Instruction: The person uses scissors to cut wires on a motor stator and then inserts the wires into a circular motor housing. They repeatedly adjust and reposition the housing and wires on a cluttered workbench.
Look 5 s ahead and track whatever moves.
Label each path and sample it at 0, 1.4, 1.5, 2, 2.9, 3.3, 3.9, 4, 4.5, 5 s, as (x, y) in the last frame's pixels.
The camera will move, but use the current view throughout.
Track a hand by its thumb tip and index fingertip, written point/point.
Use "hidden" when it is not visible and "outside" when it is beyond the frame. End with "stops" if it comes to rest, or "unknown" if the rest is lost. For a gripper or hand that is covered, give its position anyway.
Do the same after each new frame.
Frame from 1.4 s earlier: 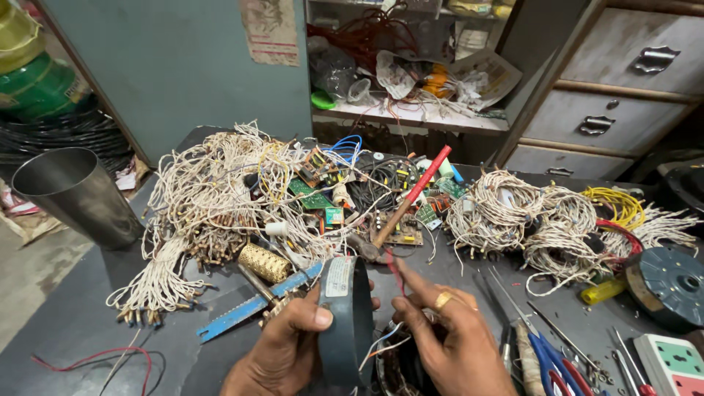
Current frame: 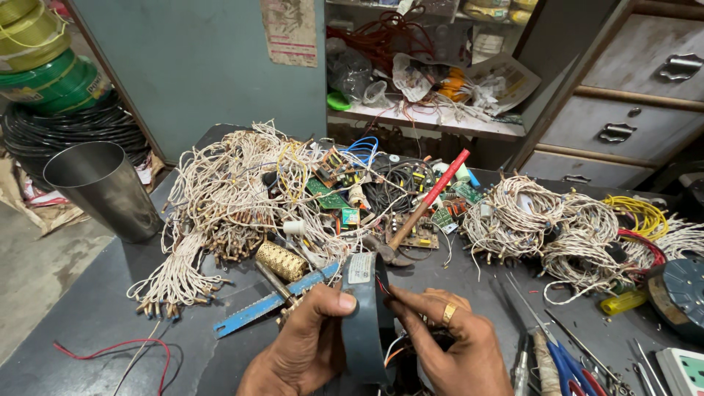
blue-gray circular motor housing: (366, 319) (375, 320) (376, 321) (373, 319) (371, 318) (369, 316) (374, 316) (379, 317) (404, 326) (398, 323)
left hand: (349, 297)/(387, 292) (359, 301)/(387, 271) (361, 303)/(386, 273) (356, 300)/(389, 282) (352, 297)/(390, 293) (350, 291)/(390, 296) (356, 296)/(392, 286) (362, 297)/(391, 276) (393, 319)/(396, 278) (385, 306)/(395, 275)
right hand: (406, 318)/(398, 289) (398, 311)/(398, 296) (397, 310)/(396, 293) (404, 312)/(397, 290) (400, 310)/(397, 285) (406, 315)/(401, 288) (406, 313)/(402, 288) (404, 316)/(399, 289) (403, 326)/(415, 292) (408, 330)/(420, 311)

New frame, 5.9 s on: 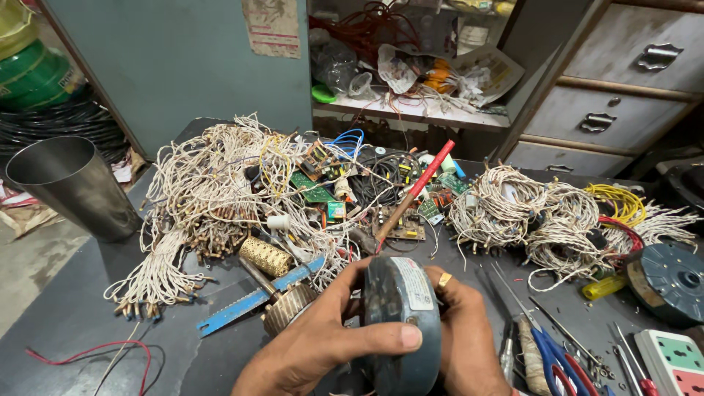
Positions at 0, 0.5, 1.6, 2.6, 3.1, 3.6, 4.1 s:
blue-gray circular motor housing: (403, 322) (415, 326) (444, 338) (445, 342) stops
left hand: (405, 333)/(395, 274) (446, 364)/(382, 273) (409, 370)/(371, 361) (401, 329)/(379, 316) (405, 341)/(381, 321) (387, 338)/(380, 343) outside
right hand: (404, 308)/(401, 278) (457, 317)/(450, 298) (498, 306)/(469, 305) (501, 311)/(483, 312) (493, 320)/(489, 302) outside/(458, 293) outside/(456, 293)

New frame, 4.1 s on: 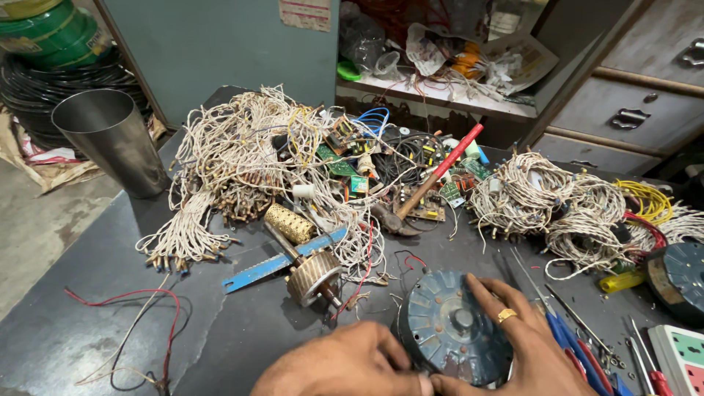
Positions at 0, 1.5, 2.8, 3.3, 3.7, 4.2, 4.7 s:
blue-gray circular motor housing: (454, 327) (452, 331) (479, 332) (538, 346) (544, 347) (565, 365) (582, 364)
copper-wound motor stator with lead wires: (404, 333) (404, 333) (423, 311) (503, 303) (512, 300) (536, 313) (529, 327)
left hand: (410, 385)/(394, 374) (430, 260)/(426, 268) (463, 333)/(406, 305) (491, 345)/(485, 296) (481, 333)/(490, 299) (486, 341)/(513, 309) (456, 328)/(440, 276)
right hand: (443, 387)/(470, 276) (444, 395)/(469, 277) (514, 350)/(524, 302) (601, 313)/(550, 305) (608, 309)/(556, 305) (598, 316)/(549, 305) (583, 307)/(528, 287)

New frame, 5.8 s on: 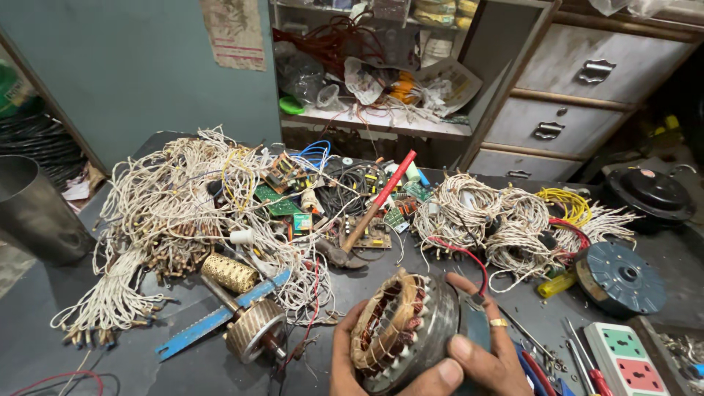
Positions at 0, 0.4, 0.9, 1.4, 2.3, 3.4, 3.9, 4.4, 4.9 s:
blue-gray circular motor housing: (473, 332) (493, 335) (491, 331) (491, 344) (501, 348) (499, 339) (476, 339) (456, 312) (444, 327)
copper-wound motor stator with lead wires: (404, 330) (410, 330) (417, 335) (419, 337) (422, 336) (427, 338) (402, 322) (397, 299) (395, 298)
left hand: (442, 357)/(379, 298) (455, 364)/(384, 299) (461, 373)/(389, 296) (468, 378)/(391, 294) (466, 380)/(391, 298) (482, 388)/(394, 291) (447, 362)/(378, 282) (442, 332)/(371, 273) (427, 321)/(372, 275)
right hand: (462, 342)/(454, 281) (486, 348)/(462, 284) (495, 320)/(461, 288) (497, 307)/(458, 286) (493, 349)/(485, 298) (506, 328)/(495, 292) (497, 309)/(453, 277) (486, 284)/(422, 265) (468, 281)/(429, 266)

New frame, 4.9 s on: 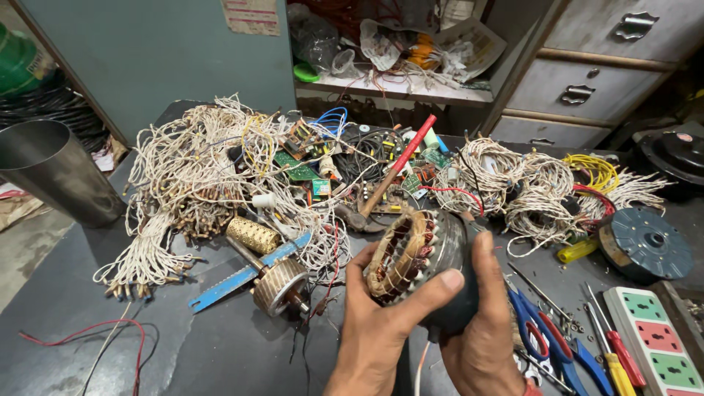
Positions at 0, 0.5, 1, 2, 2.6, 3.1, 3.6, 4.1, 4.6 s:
blue-gray circular motor housing: (462, 288) (457, 292) (450, 295) (466, 295) (469, 290) (467, 298) (472, 304) (482, 311) (480, 311)
copper-wound motor stator with lead wires: (414, 260) (406, 257) (406, 260) (412, 270) (413, 272) (406, 278) (410, 284) (422, 303) (421, 304)
left hand: (446, 279)/(390, 239) (441, 263)/(386, 248) (440, 261)/(387, 248) (445, 286)/(389, 249) (459, 307)/(383, 240) (452, 311)/(381, 249) (453, 326)/(383, 247) (442, 343)/(378, 242) (439, 336)/(396, 249)
right hand: (487, 243)/(448, 230) (487, 238)/(442, 228) (479, 240)/(430, 232) (512, 251)/(444, 240) (498, 265)/(463, 247) (484, 243)/(467, 239) (474, 258)/(442, 240) (477, 319)/(468, 271) (472, 295)/(449, 245)

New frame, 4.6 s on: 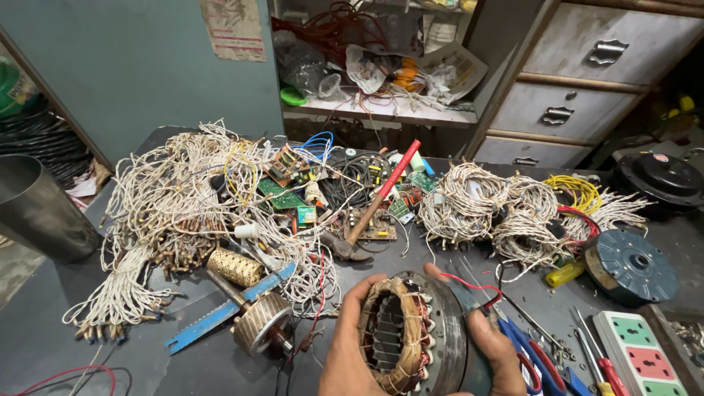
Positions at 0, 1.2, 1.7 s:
left hand: (429, 370)/(385, 276) (462, 391)/(391, 280) (451, 375)/(382, 285)
right hand: (462, 324)/(438, 269) (494, 309)/(430, 280) (499, 292)/(437, 289)

